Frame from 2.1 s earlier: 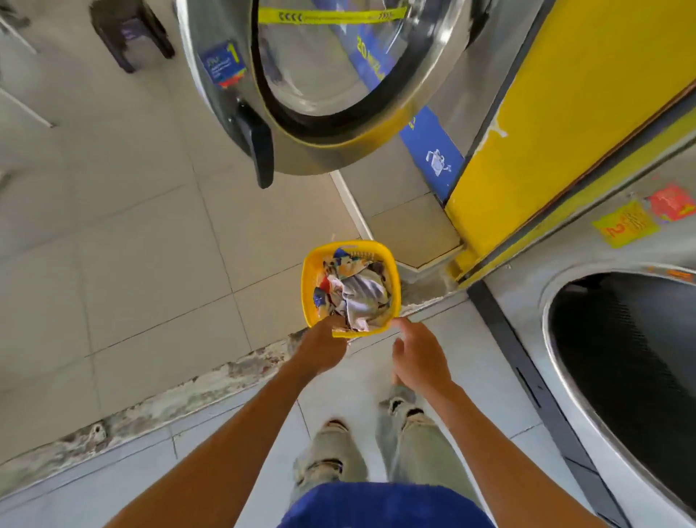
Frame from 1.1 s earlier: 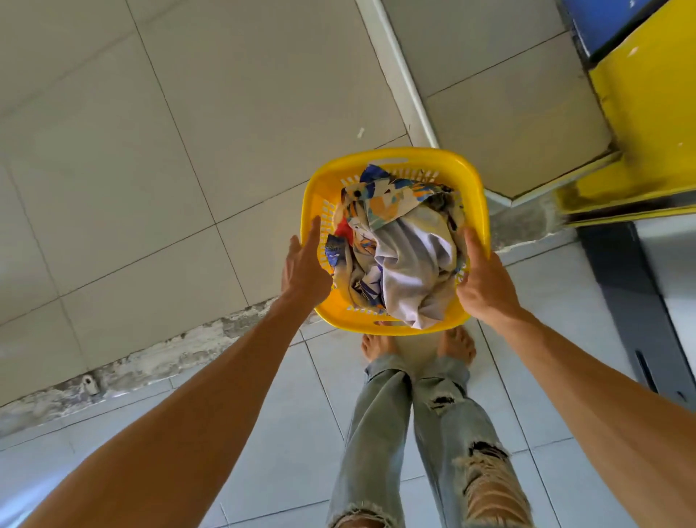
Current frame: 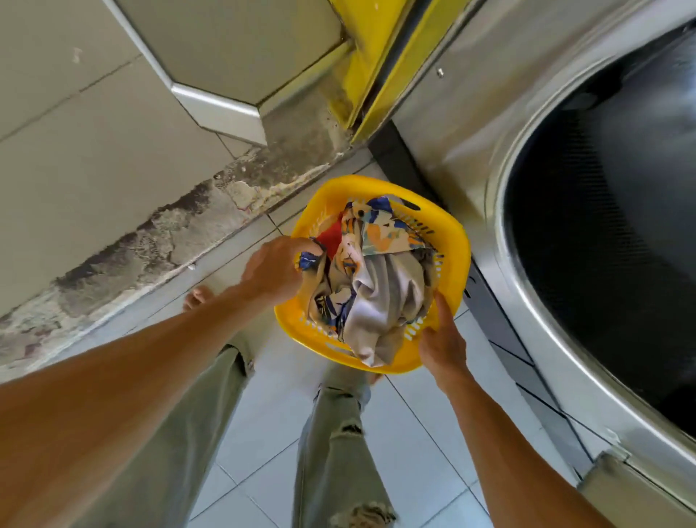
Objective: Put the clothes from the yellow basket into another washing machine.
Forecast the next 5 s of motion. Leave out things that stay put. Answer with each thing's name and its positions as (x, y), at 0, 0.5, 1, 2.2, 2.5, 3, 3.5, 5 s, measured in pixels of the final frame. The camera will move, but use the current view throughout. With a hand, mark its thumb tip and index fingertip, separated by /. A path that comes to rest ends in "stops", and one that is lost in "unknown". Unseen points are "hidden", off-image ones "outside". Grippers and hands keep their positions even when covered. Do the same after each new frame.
yellow laundry basket: (372, 274) (388, 280) stops
white and multicolored printed garment: (371, 279) (393, 286) (434, 322) (605, 236) (592, 238) (610, 225) (566, 239) (566, 239)
bunch of red and cream clothes: (329, 236) (329, 236) (329, 236) (329, 236) (329, 236) (329, 236) (348, 260) (561, 206)
left hand: (284, 268)/(321, 249) (334, 270)/(368, 257) (422, 330)/(434, 308) (502, 272)/(506, 229) (479, 274)/(484, 230) (530, 252)/(552, 204) (337, 275)/(336, 243) (421, 274)/(422, 253)
right hand: (433, 330)/(437, 291) (382, 305)/(402, 296) (440, 344)/(418, 339) (568, 256)/(585, 224) (517, 254)/(520, 238) (617, 252)/(640, 226) (344, 287)/(384, 247) (461, 285)/(452, 271)

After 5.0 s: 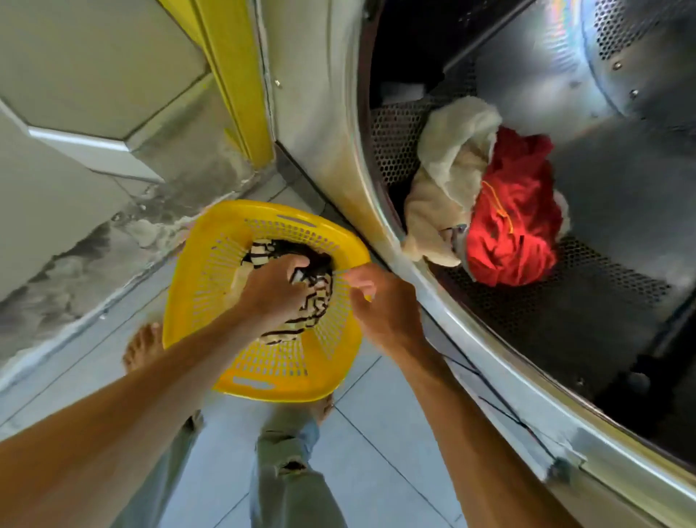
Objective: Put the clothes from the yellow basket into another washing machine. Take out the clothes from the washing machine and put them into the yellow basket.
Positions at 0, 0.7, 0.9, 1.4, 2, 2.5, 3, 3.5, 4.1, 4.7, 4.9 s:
yellow laundry basket: (266, 302) (266, 302) (266, 302) (266, 302) (266, 302) (266, 302) (266, 302) (266, 302) (266, 302) (254, 301) (193, 400)
black and white striped garment: (285, 296) (267, 296) (277, 307) (526, 285) (534, 255) stops
black garment: (304, 257) (304, 257) (304, 257) (304, 257) (304, 257) (280, 281) (286, 289) (492, 258) (465, 146) stops
left hand: (298, 286)/(304, 265) (254, 298)/(248, 276) (264, 269)/(256, 259) (576, 249)/(564, 210) (318, 280)/(340, 268) (245, 286)/(251, 287) (262, 281)/(250, 281) (489, 223)/(489, 217) (279, 290)/(251, 239) (129, 337)/(142, 251) outside/(52, 284)
right hand: (345, 293)/(336, 279) (278, 300)/(289, 282) (287, 313)/(290, 295) (596, 301)/(633, 268) (405, 292)/(397, 275) (254, 297)/(286, 259) (290, 289)/(296, 274) (516, 291)/(547, 252) (389, 276)/(383, 253) (346, 328)/(342, 294) (342, 354)/(320, 316)

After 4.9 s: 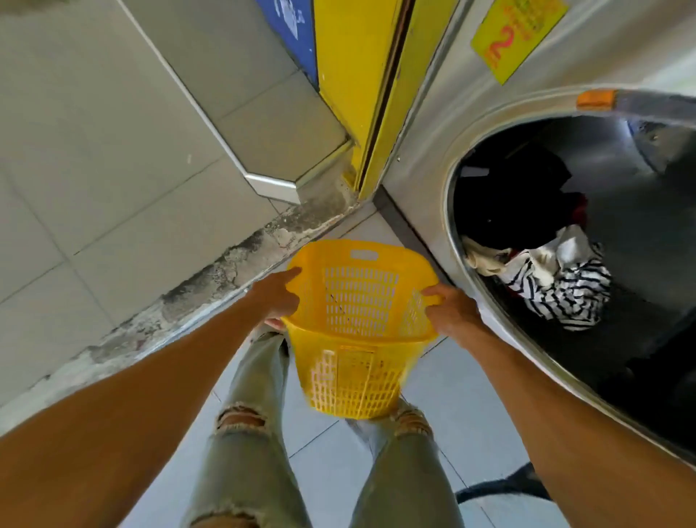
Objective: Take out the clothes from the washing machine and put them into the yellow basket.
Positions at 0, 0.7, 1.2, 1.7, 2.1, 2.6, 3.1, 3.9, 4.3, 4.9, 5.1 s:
yellow laundry basket: (359, 324) (141, 290) outside outside outside outside outside outside outside outside outside
left hand: (283, 305)/(297, 263) outside outside outside outside outside outside outside outside outside outside
right hand: (432, 313)/(419, 295) (253, 231)/(233, 162) outside outside outside outside outside outside outside outside outside

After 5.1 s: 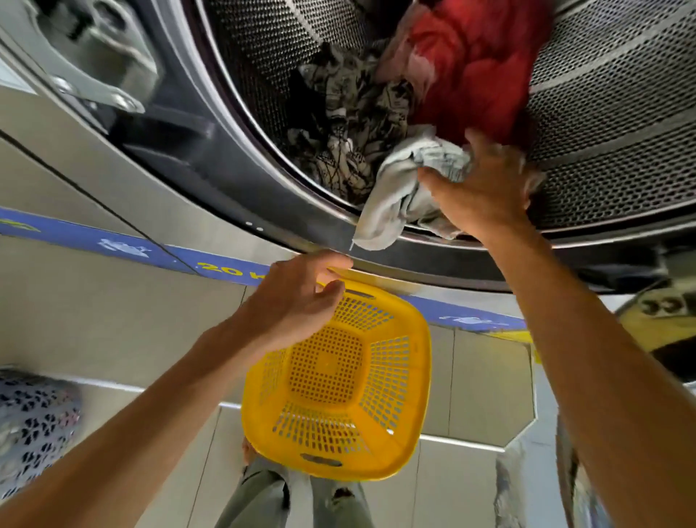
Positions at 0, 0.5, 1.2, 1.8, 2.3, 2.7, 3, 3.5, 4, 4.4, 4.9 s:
light gray garment: (424, 187) (437, 234) (302, 376) (302, 376) (302, 376) (302, 376) (302, 376) (302, 376) (302, 376) (302, 376) hidden
black and beige patterned garment: (346, 120) (346, 120) (346, 120) (362, 135) (391, 265) (369, 324) (370, 356) stops
bright red garment: (478, 65) (478, 65) (478, 65) (478, 65) (478, 65) (478, 65) (478, 65) (470, 81) (442, 150) (402, 266) (376, 266)
left hand: (345, 279)/(357, 262) (450, 199)/(425, 184) (353, 342)/(342, 313) (382, 226)/(386, 234) (349, 314)/(383, 302) (323, 386)/(335, 379) (380, 251)/(399, 231) (380, 188)/(386, 178) (394, 155)/(391, 151) (385, 273)/(418, 236) (338, 331)/(359, 329)
right hand: (418, 178)/(456, 147) (446, 253)/(435, 257) (409, 265)/(402, 255) (407, 206)/(392, 188) (407, 233)/(420, 253) (392, 324)/(397, 319) (444, 161)/(442, 163) (438, 151)/(467, 100) (403, 176)/(412, 205) (392, 344)/(407, 350) (395, 268)/(407, 256)

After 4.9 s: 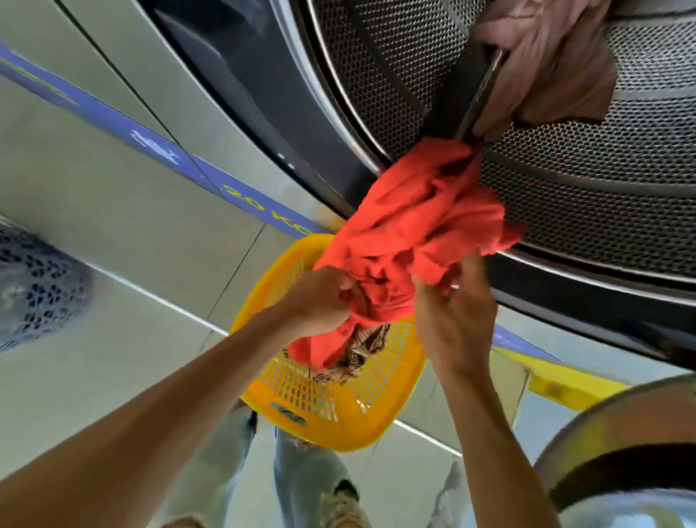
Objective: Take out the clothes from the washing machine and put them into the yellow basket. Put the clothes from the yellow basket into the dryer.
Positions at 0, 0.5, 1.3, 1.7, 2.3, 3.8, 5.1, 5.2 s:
yellow laundry basket: (328, 354) (328, 354) (328, 354) (328, 354) (328, 354) (322, 355) outside outside
bright red garment: (402, 245) (320, 330) stops
dusty pink garment: (546, 60) (546, 60) (553, 30) (506, 94) (416, 216) (564, 490) stops
left hand: (342, 301)/(364, 306) (365, 246)/(386, 242) (442, 143)/(446, 134) unknown
right hand: (424, 256)/(441, 247) (447, 242)/(429, 236) (476, 81)/(477, 91) unknown

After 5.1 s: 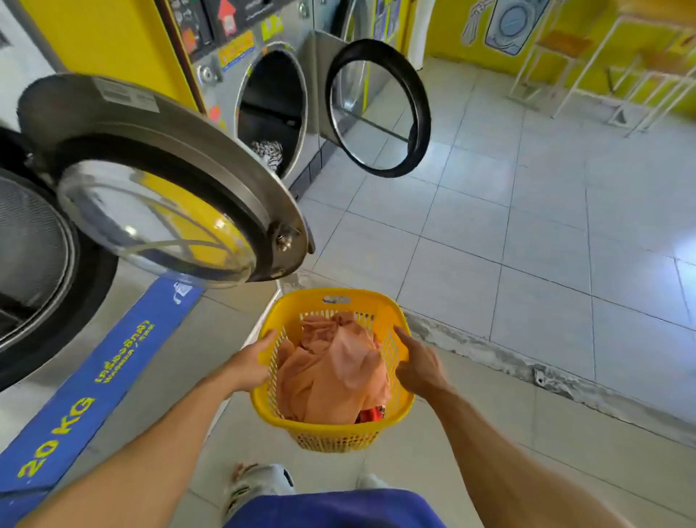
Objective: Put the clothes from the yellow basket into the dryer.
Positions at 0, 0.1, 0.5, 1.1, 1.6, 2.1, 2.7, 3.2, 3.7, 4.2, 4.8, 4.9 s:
yellow laundry basket: (333, 368) (372, 358) (424, 299) (444, 207) (427, 153) (374, 151) (333, 134) (323, 137) (312, 177) (304, 203) (310, 205) (310, 205)
dusty pink garment: (332, 370) (332, 370) (332, 370) (332, 370) (332, 370) (332, 370) (332, 370) (332, 370) (332, 370) (332, 370) (306, 207) (306, 201)
left hand: (276, 371)/(284, 325) (308, 353)/(318, 310) (368, 289)/(377, 252) (393, 194)/(403, 170) (385, 151)/(381, 129) (339, 152)/(330, 135) (316, 143)/(296, 134) (321, 145)/(298, 144) (313, 187)/(292, 188) (306, 215)/(287, 212) (303, 206)/(299, 201) (305, 203)/(301, 199)
right hand: (412, 368)/(401, 323) (448, 365)/(435, 318) (498, 311)/(489, 271) (503, 206)/(495, 181) (470, 138)/(458, 119) (406, 124)/(390, 112) (353, 103)/(337, 100) (333, 111)/(315, 111) (320, 148)/(305, 152) (313, 180)/(303, 182) (308, 205)/(303, 201) (312, 208)/(311, 207)

